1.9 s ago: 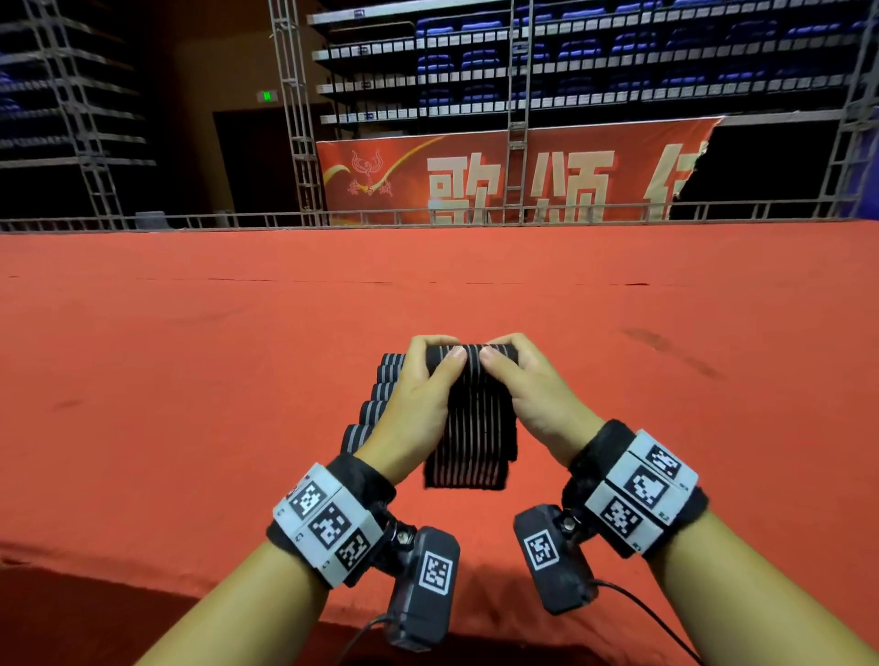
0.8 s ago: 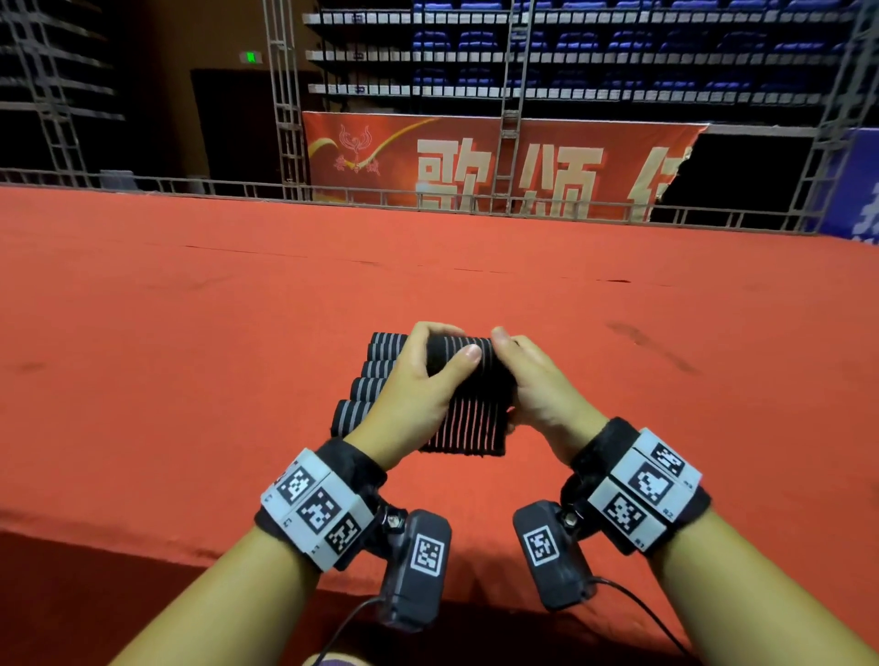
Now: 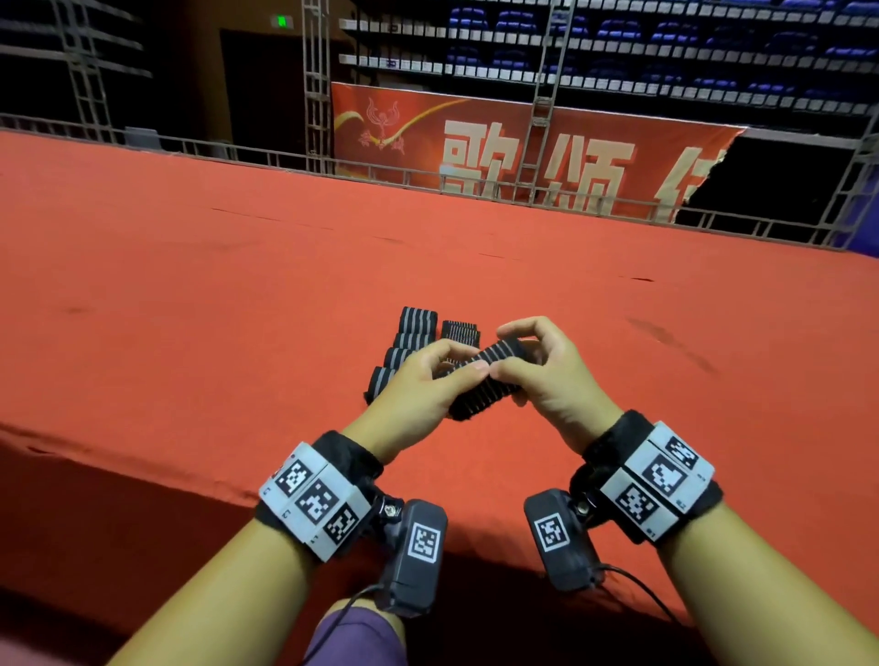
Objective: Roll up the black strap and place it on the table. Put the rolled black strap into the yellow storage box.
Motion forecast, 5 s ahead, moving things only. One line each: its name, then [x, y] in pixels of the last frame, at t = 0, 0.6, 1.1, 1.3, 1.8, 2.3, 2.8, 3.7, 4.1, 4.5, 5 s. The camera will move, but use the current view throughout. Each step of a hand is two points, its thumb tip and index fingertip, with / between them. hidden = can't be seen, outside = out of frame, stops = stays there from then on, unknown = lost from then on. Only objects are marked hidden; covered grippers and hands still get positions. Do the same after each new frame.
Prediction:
black strap with thin stripes: [488, 378] [445, 357] [443, 349] [444, 348] [677, 351] outside outside outside outside stops
black strap with thin stripes: hidden [469, 361] [470, 368] [470, 370] [725, 372] outside outside outside outside stops
left hand: [482, 361]/[486, 359] [450, 356]/[442, 347] [451, 357]/[438, 345] [453, 359]/[445, 344] [668, 363]/[683, 346] outside outside outside outside [850, 458]/[844, 452] [472, 351]/[470, 342]
right hand: [493, 369]/[498, 338] [461, 370]/[463, 357] [458, 386]/[454, 369] [470, 379]/[476, 364] [724, 378]/[735, 366] outside outside outside outside [864, 446]/[860, 458] [494, 347]/[489, 344]

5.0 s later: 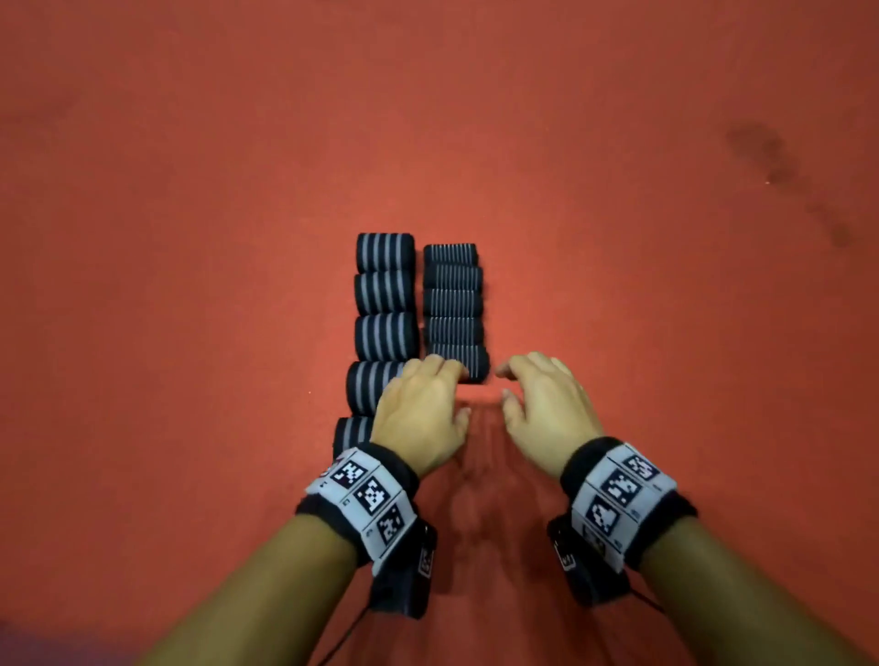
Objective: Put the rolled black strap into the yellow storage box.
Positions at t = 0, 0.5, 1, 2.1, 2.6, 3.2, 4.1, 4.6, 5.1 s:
black strap with thin stripes: [460, 363] [472, 373] [472, 384] outside outside outside hidden hidden hidden
black strap with thin stripes: [455, 331] [446, 325] [454, 335] outside outside outside hidden hidden hidden
left hand: [471, 404]/[466, 368] [447, 369]/[445, 357] [454, 370]/[452, 361] outside outside outside outside [524, 335]/[516, 314] [448, 297]/[449, 288]
right hand: [506, 398]/[496, 378] [460, 335]/[450, 314] [457, 349]/[463, 324] outside outside outside outside [548, 339]/[544, 327] [451, 277]/[444, 271]

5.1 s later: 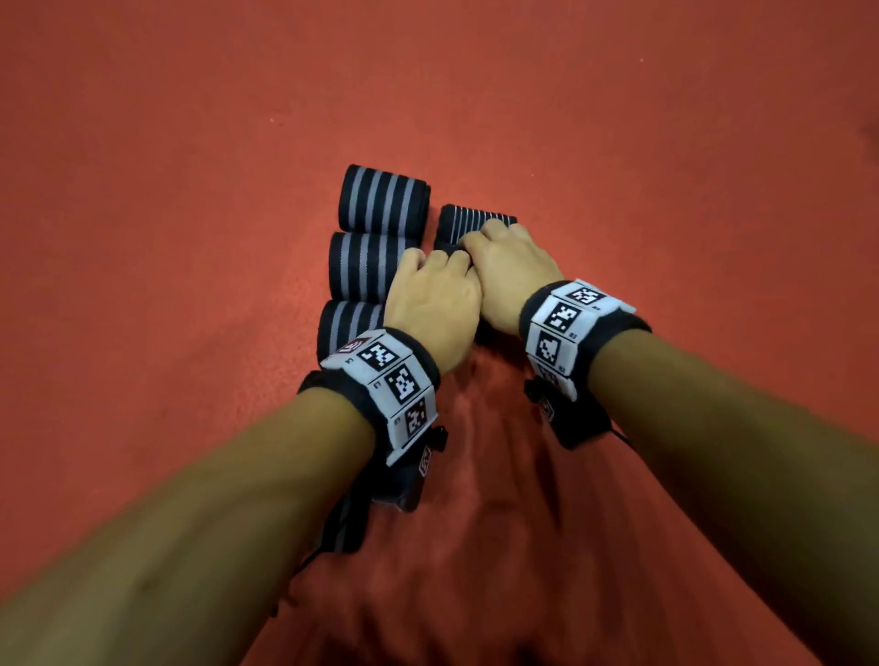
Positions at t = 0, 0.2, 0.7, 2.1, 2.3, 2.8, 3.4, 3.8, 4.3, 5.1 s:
black strap with thin stripes: [464, 295] [458, 293] [553, 349] outside outside outside hidden hidden hidden hidden
black strap with thin stripes: [460, 253] [454, 251] [611, 331] outside outside outside hidden hidden hidden hidden
black strap with thin stripes: [475, 221] [475, 221] [475, 221] [475, 221] [475, 221] [475, 221] [475, 221] [475, 221] [475, 221] [451, 237]
rolled strap with wide gray stripes: [385, 202] [385, 202] [385, 202] [385, 202] [385, 202] [385, 202] [385, 202] [385, 202] [385, 202] [403, 210]
left hand: [467, 297]/[470, 281] [473, 302]/[470, 289] [535, 357]/[527, 317] outside outside outside outside outside [729, 453]/[721, 399] [389, 212]/[398, 192]
right hand: [477, 266]/[466, 252] [473, 264]/[466, 253] [591, 354]/[611, 315] outside outside outside outside outside [771, 524]/[781, 491] [464, 245]/[468, 216]

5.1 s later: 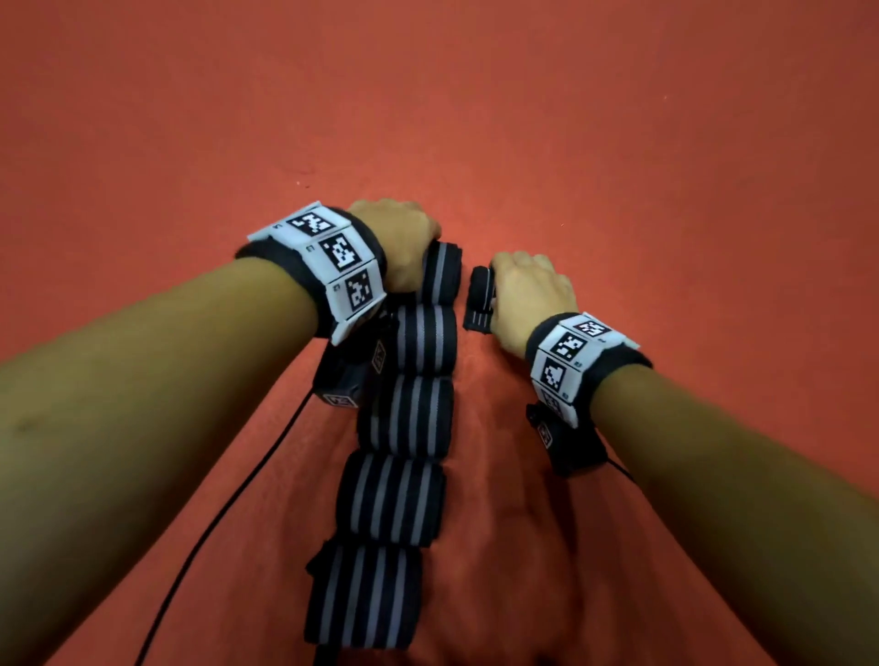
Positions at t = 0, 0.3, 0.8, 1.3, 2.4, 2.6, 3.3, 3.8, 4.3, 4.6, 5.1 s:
black strap with thin stripes: [482, 294] [482, 303] [835, 444] outside outside outside hidden hidden hidden hidden hidden
rolled strap with wide gray stripes: [434, 272] [439, 278] [835, 400] outside outside outside hidden hidden hidden hidden hidden
rolled strap with wide gray stripes: [418, 339] [418, 339] [418, 339] [418, 339] [418, 339] [418, 339] [418, 339] [418, 339] [418, 339] [418, 339] [393, 321]
rolled strap with wide gray stripes: [407, 416] [407, 416] [407, 416] [407, 416] [407, 416] [407, 416] [407, 416] [407, 416] [407, 416] [407, 416] [429, 416]
left hand: [421, 277]/[427, 253] [411, 306]/[421, 247] [719, 419]/[736, 337] outside outside outside outside outside [758, 575]/[751, 522] [459, 432]/[458, 381] [420, 451]/[418, 380]
right hand: [497, 303]/[499, 272] [493, 313]/[494, 267] [764, 443]/[810, 419] outside outside outside outside outside [762, 601]/[774, 582] [500, 432]/[507, 395] [408, 353]/[413, 291]

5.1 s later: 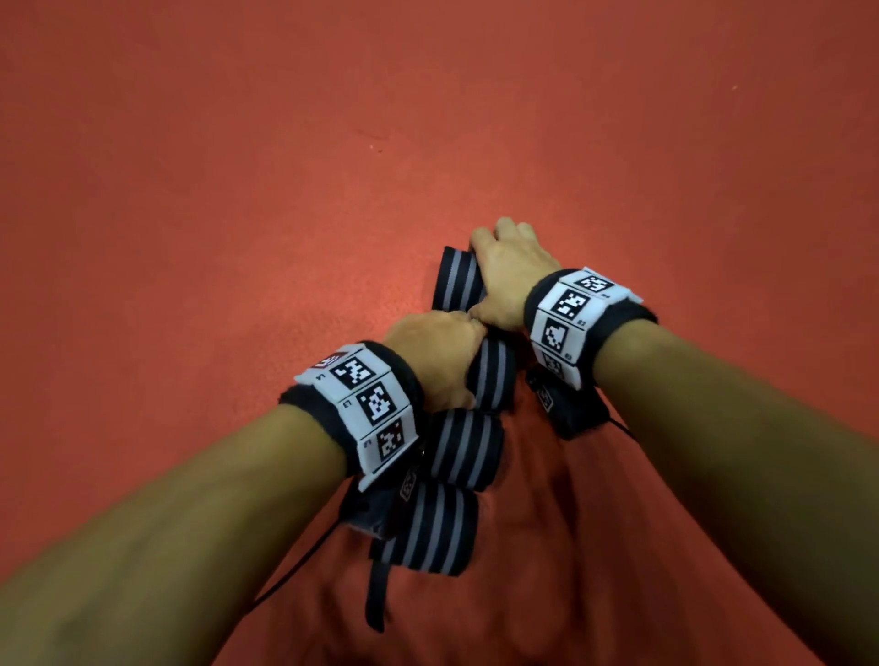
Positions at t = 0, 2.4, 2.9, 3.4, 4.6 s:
rolled strap with wide gray stripes: [460, 280] hidden hidden outside outside

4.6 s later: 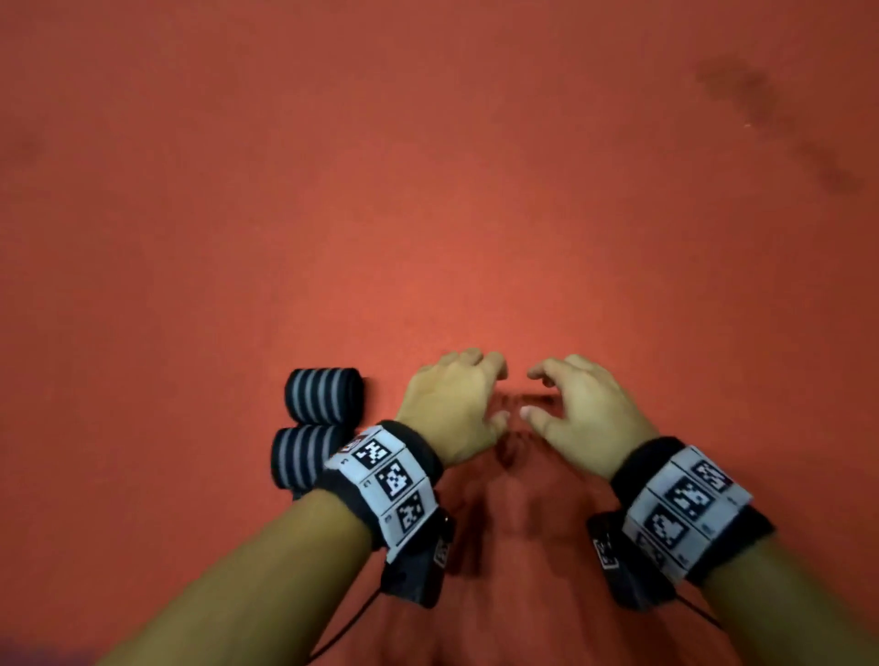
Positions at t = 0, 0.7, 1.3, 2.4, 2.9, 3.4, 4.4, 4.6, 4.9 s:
rolled strap with wide gray stripes: [324, 395] [298, 390] [479, 389] outside outside outside outside stops
rolled strap with wide gray stripes: [308, 456] [308, 454] [424, 414] outside outside outside outside stops
left hand: [511, 417]/[504, 375] [328, 471]/[328, 417] [428, 458]/[427, 394] outside outside outside outside outside outside
right hand: [520, 408]/[525, 374] [323, 408]/[325, 374] [478, 429]/[507, 377] outside outside outside outside outside outside

